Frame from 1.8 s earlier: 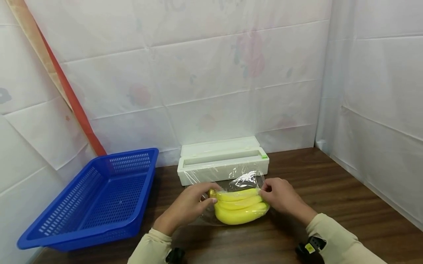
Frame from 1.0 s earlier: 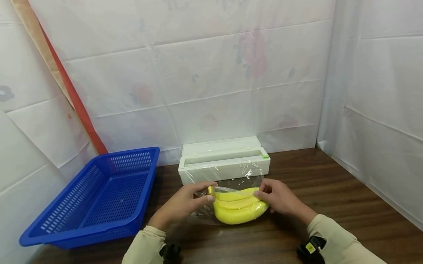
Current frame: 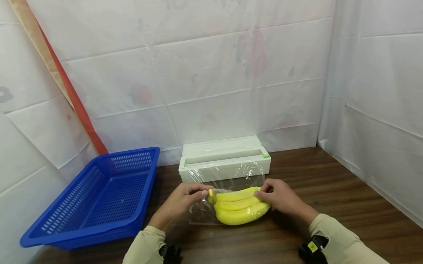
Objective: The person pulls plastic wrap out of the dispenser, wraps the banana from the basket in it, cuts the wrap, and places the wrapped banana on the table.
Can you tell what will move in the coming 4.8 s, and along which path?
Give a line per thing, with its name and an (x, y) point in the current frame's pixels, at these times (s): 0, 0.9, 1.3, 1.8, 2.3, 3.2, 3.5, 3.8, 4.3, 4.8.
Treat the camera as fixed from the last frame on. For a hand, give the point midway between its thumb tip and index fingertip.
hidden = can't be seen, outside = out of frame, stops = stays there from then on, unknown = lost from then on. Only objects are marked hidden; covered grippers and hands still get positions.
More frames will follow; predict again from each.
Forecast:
right hand: (254, 195) (255, 205) stops

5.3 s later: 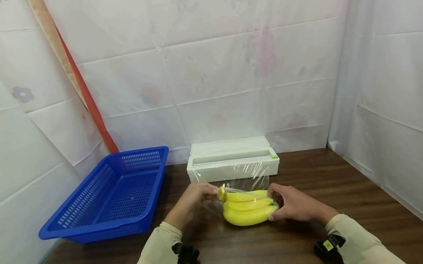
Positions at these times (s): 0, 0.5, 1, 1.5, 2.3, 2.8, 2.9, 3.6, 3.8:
left hand: (212, 192) (211, 189) (212, 190) (208, 188) (210, 187) (212, 184) (212, 182) (214, 184) (218, 180)
right hand: (264, 208) (263, 207) (264, 208) (263, 208) (263, 207) (263, 205) (263, 203) (265, 192) (268, 176)

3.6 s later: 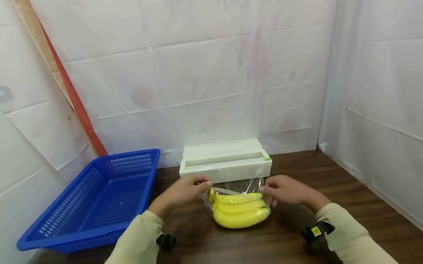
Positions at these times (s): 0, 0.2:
right hand: (259, 194) (261, 178)

